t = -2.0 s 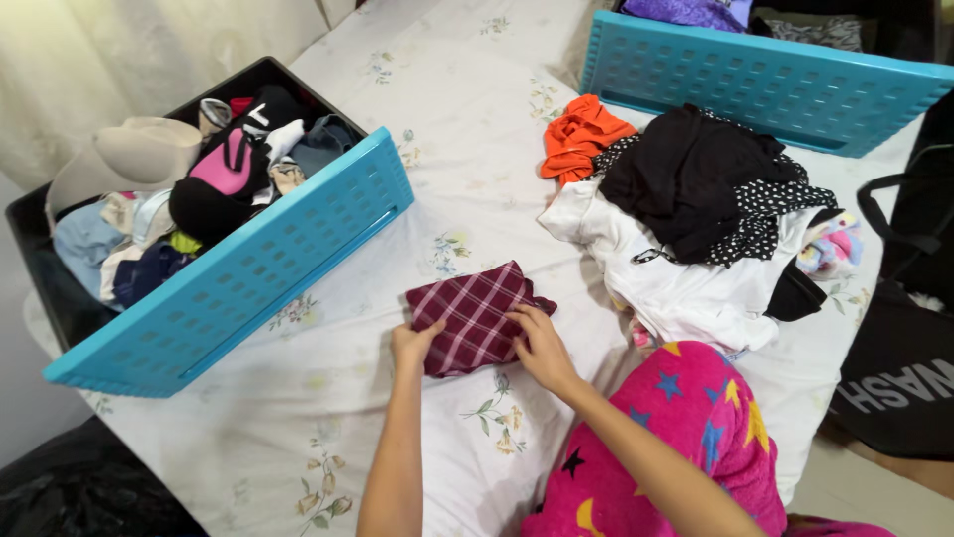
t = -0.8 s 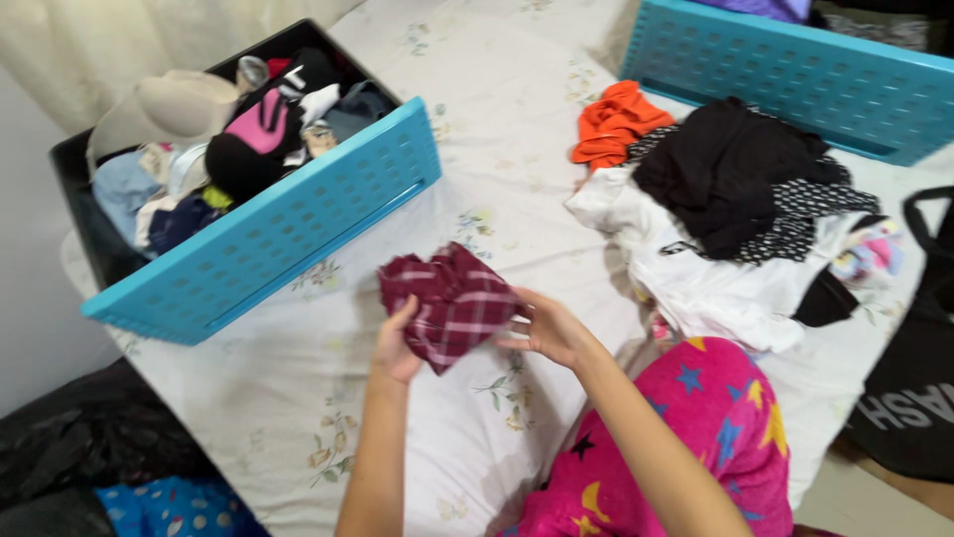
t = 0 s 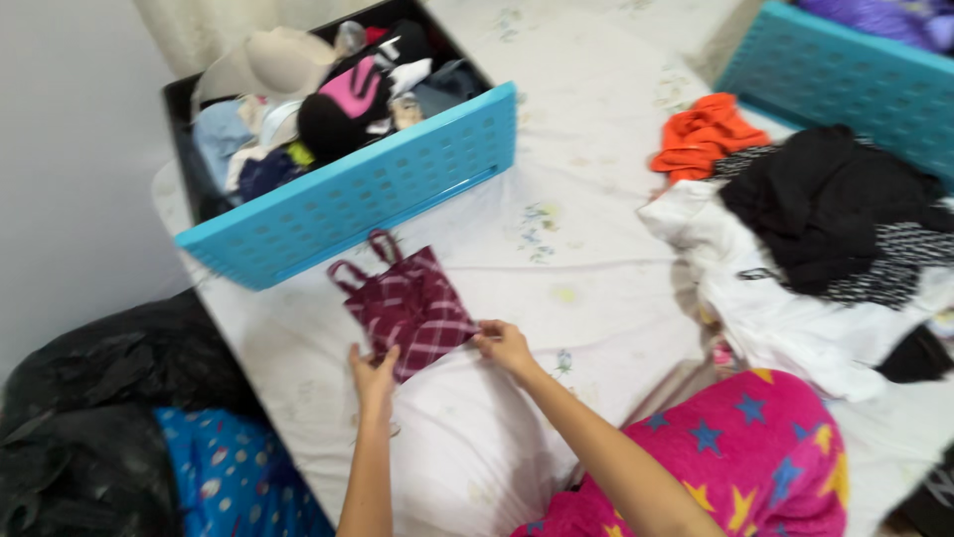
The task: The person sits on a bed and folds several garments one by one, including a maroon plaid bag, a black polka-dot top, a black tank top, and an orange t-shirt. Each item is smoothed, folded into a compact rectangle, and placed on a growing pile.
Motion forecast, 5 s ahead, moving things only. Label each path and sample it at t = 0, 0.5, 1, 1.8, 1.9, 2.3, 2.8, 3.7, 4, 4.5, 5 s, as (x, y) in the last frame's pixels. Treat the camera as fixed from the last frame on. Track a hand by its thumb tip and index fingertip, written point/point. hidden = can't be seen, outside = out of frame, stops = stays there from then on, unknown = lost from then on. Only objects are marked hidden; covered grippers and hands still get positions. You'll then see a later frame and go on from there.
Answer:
maroon plaid garment with straps: (410, 312) (415, 278) stops
black polka-dot top: (891, 257) (891, 257) (935, 220) outside outside outside (895, 216) (928, 106) outside (811, 278) (791, 288)
left hand: (393, 350)/(353, 345) (564, 282)/(568, 260) (813, 276)/(839, 261) outside outside outside (661, 169)/(683, 173) (871, 7)/(865, 10) outside (662, 316)/(659, 293) (795, 146)/(774, 146)
right hand: (476, 338)/(475, 326) (759, 275)/(758, 259) (850, 283)/(869, 270) outside outside outside (873, 354)/(857, 314) outside outside (847, 421)/(861, 410) outside/(952, 218)

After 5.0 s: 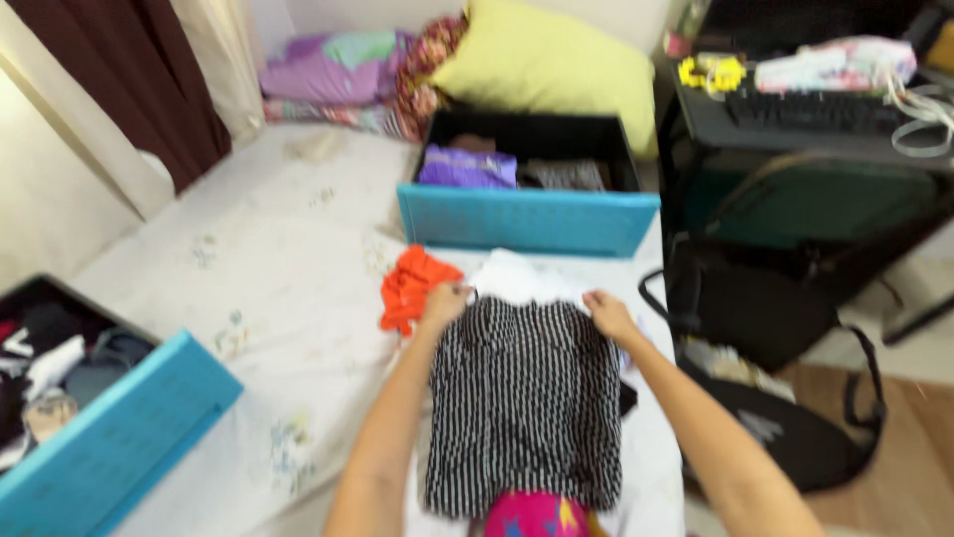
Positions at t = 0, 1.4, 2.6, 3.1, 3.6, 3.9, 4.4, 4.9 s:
black polka-dot top: (525, 400) (533, 215) (512, 341) (509, 324) stops
left hand: (471, 289)/(462, 290) outside (439, 488)/(434, 492) (410, 386)/(402, 377) (449, 320)/(448, 317) (455, 312)/(448, 320) (474, 340)/(469, 340) (488, 279)/(488, 289)
right hand: (582, 297)/(586, 299) outside (621, 466)/(618, 451) (621, 403)/(638, 376) (590, 338)/(587, 330) (580, 347)/(574, 332) (541, 356)/(533, 341) (534, 287)/(526, 274)

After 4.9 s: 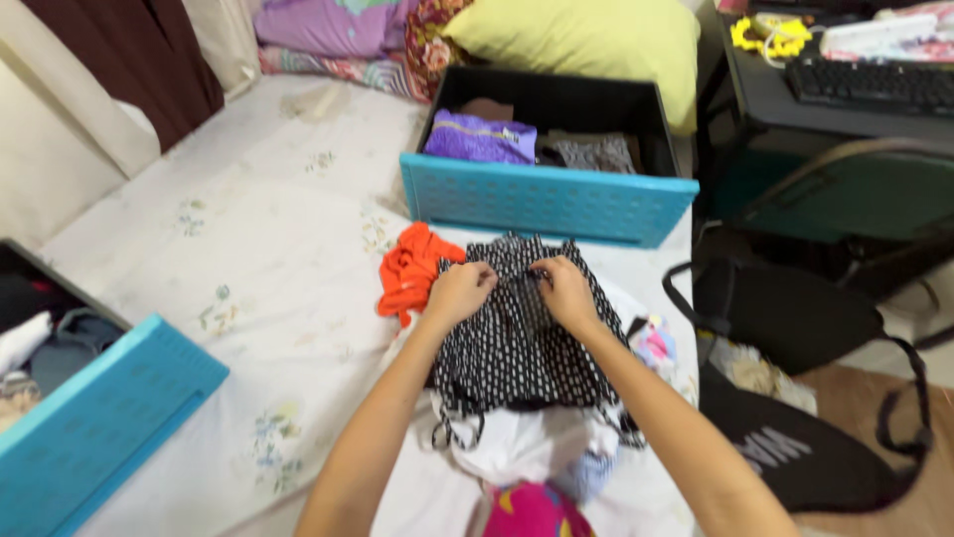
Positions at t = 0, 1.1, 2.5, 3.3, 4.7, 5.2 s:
black polka-dot top: (519, 331) (525, 323) (527, 338) (515, 358) (504, 286) (496, 391)
left hand: (492, 275)/(492, 285) (525, 250)/(515, 257) (514, 344)/(507, 323) (493, 421)/(472, 353) (352, 158)/(392, 139) (445, 294)/(419, 271)
right hand: (544, 285)/(535, 269) (531, 260)/(527, 255) outside outside/(568, 527) (764, 182)/(753, 176) (614, 308)/(636, 277)

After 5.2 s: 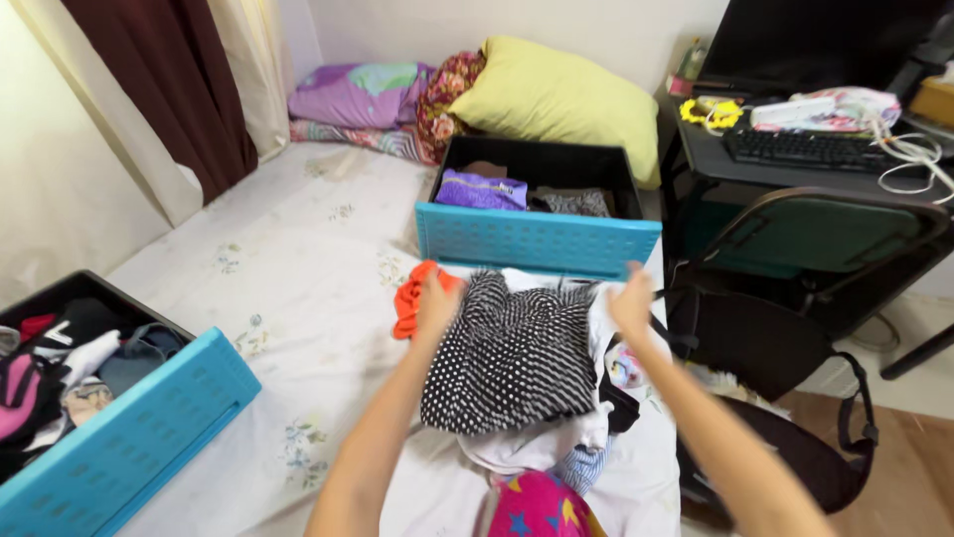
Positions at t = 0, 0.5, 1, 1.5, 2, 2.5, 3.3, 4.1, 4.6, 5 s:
black polka-dot top: (510, 355) (515, 339) (482, 348) (373, 390) (229, 369) (310, 478) (315, 487) (312, 464) (306, 468) (302, 447)
left hand: (464, 278)/(441, 262) (489, 404)/(479, 360) (529, 366)/(514, 338) (355, 361)/(362, 337) (42, 364)/(75, 333) outside (244, 472)/(217, 453) outside outside/(259, 523) outside/(168, 507)
right hand: (604, 285)/(621, 259) (574, 381)/(592, 347) (545, 331)/(549, 328) (463, 362)/(472, 336) (349, 280)/(355, 261) (435, 468)/(424, 467) (388, 505)/(372, 459) (430, 464)/(394, 451) (405, 498)/(392, 474) (429, 393)/(416, 382)

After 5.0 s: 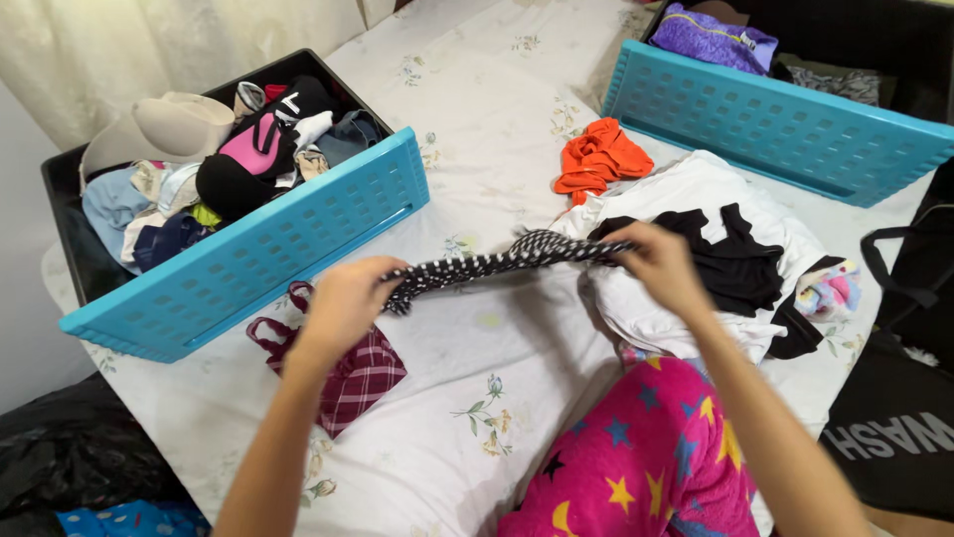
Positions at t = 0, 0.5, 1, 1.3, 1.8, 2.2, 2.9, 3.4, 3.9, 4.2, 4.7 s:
black polka-dot top: (499, 263) (490, 339) (479, 305) (484, 304) (488, 310) (484, 310) (491, 297) (486, 309) (491, 327) (496, 327) (488, 250)
left hand: (395, 286)/(402, 267) (383, 245)/(383, 231) (392, 249)/(392, 243) (399, 259)/(400, 249) (419, 310)/(419, 299) (411, 275)/(403, 268) (438, 281)/(448, 254) (420, 281)/(430, 270) (440, 354)/(444, 347) (442, 377)/(452, 358) (401, 270)/(416, 262)
right hand: (615, 259)/(606, 245) (582, 212)/(577, 202) (551, 231)/(550, 224) (555, 238)/(553, 231) (565, 278)/(560, 271) (549, 258)/(544, 247) (550, 264)/(530, 232) (559, 262)/(558, 253) (574, 320)/(572, 315) (576, 365)/(568, 329) (587, 257)/(576, 247)

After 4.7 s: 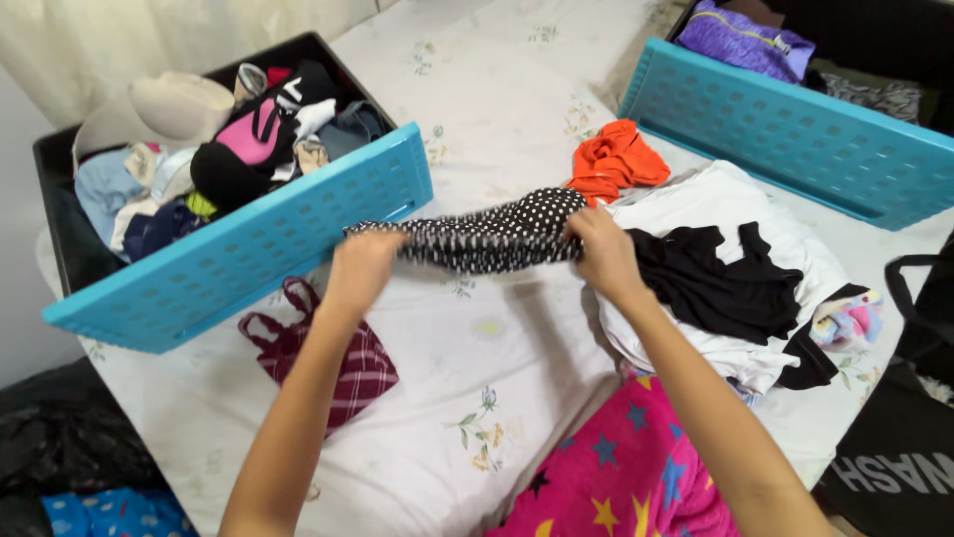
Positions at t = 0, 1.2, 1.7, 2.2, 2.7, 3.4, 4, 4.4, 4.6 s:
black polka-dot top: (480, 239) (480, 293) (492, 289) (500, 295) (500, 295) (497, 296) (517, 311) stops
left hand: (386, 255)/(403, 247) (529, 236)/(517, 234) (536, 244)/(539, 236) (544, 254)/(552, 238) (539, 250)/(541, 255) (469, 254)/(452, 241) (423, 263)/(497, 272) (462, 278)/(491, 284) (443, 276)/(488, 285)
right hand: (586, 253)/(575, 241) (565, 271)/(583, 264) (555, 276)/(551, 272) (563, 304)/(559, 286) (564, 306)/(562, 292) (551, 259)/(537, 267) (546, 263)/(518, 274) (560, 273)/(553, 268) (561, 273)/(552, 277)

